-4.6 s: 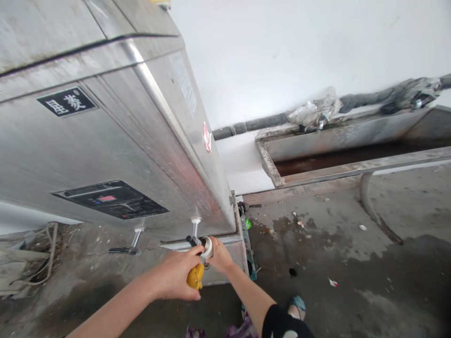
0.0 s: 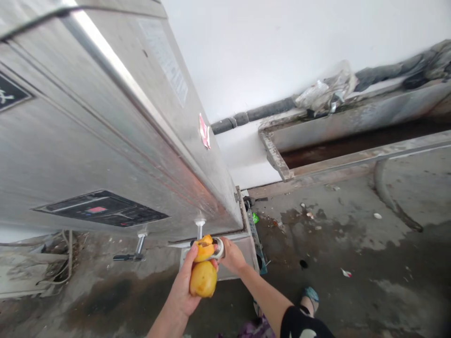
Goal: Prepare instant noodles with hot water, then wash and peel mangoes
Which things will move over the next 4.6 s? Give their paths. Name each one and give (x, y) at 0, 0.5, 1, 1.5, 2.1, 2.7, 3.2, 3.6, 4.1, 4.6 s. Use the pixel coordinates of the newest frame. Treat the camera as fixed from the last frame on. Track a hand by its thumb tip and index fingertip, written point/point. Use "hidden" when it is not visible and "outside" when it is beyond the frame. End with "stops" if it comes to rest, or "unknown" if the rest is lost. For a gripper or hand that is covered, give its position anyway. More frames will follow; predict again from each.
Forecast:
whole yellow mango: (204, 280) (203, 287) (199, 289) (198, 290) (202, 282) (198, 284) (199, 289) (197, 291) stops
partly eaten yellow mango: (204, 249) (202, 256) (199, 258) (200, 258) (203, 251) (199, 253) (198, 258) stops
left hand: (198, 245)/(207, 244) (195, 254)/(208, 250) (192, 257)/(208, 254) (193, 255)/(206, 251) (199, 248)/(207, 245) (193, 252)/(205, 249) (191, 256)/(203, 250) (190, 256)/(204, 251) stops

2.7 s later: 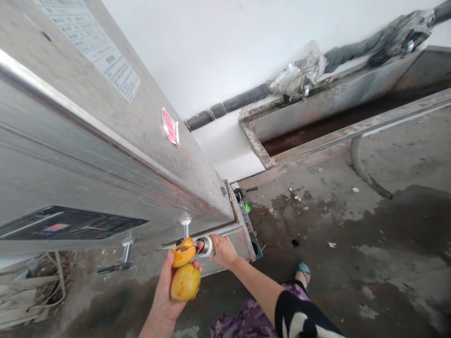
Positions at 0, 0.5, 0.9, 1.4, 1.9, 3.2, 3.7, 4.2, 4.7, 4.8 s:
white thermos bottle: (205, 246) (204, 246) (204, 246) (205, 246) (204, 245) (205, 246) (205, 244) (231, 234) (275, 216) (284, 212)
whole yellow mango: (185, 283) (186, 288) (184, 290) (184, 290) (183, 290) (184, 291) (185, 288) (200, 250) (202, 260) (202, 260)
partly eaten yellow mango: (184, 253) (184, 258) (183, 259) (183, 258) (182, 258) (183, 259) (184, 257) (196, 233) (195, 240) (195, 240)
left hand: (177, 252)/(191, 247) (175, 257)/(189, 249) (174, 257)/(189, 250) (175, 258)/(191, 252) (174, 258)/(190, 253) (176, 257)/(190, 254) (178, 254)/(191, 249) (190, 225)/(194, 229) (191, 235)/(195, 237) (191, 235)/(195, 236)
right hand: (211, 257)/(208, 238) (209, 257)/(207, 238) (210, 255)/(207, 237) (210, 255)/(208, 236) (211, 255)/(208, 237) (212, 255)/(208, 238) (213, 252)/(209, 237) (236, 243)/(232, 225) (276, 221)/(276, 203) (283, 217)/(286, 199)

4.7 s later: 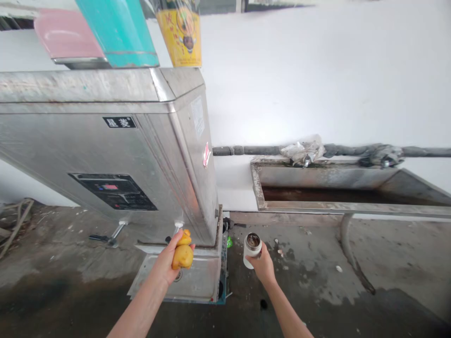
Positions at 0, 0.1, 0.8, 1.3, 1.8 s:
white thermos bottle: (252, 251) (260, 249) (306, 248) (321, 258) (335, 269)
right hand: (250, 255)/(256, 240) (258, 254)/(265, 239) (303, 250)/(313, 241) (317, 257)/(329, 250) (331, 267)/(343, 260)

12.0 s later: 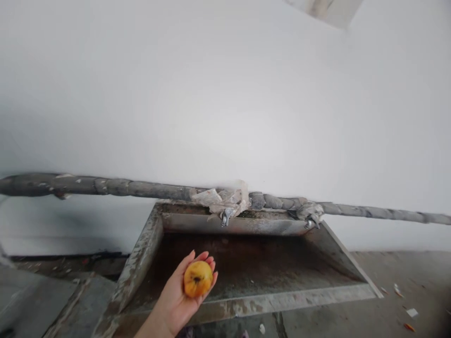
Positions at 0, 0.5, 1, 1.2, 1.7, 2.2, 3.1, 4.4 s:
whole yellow mango: (198, 279) (202, 287) (220, 286) (230, 289) (254, 298) (253, 301) (243, 288) (236, 281)
partly eaten yellow mango: hidden hidden hidden (259, 259) (259, 257) (253, 261) (246, 257) (239, 251)
left hand: (198, 257)/(203, 257) (193, 259)/(201, 259) (210, 262)/(214, 261) (222, 262)/(224, 260) (255, 271)/(245, 255) (254, 274)/(241, 253) (249, 268)/(235, 249) (240, 259)/(229, 246)

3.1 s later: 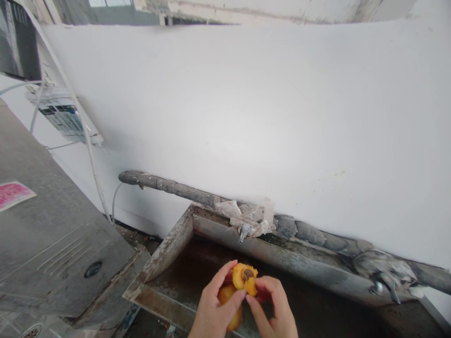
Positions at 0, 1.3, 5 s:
whole yellow mango: (230, 308) (227, 297) (287, 321)
partly eaten yellow mango: (245, 278) (240, 268) (295, 291)
left hand: (243, 290)/(236, 264) (237, 276)/(232, 258) (299, 299)/(282, 274)
right hand: (251, 296)/(253, 285) (254, 276)/(250, 272) outside

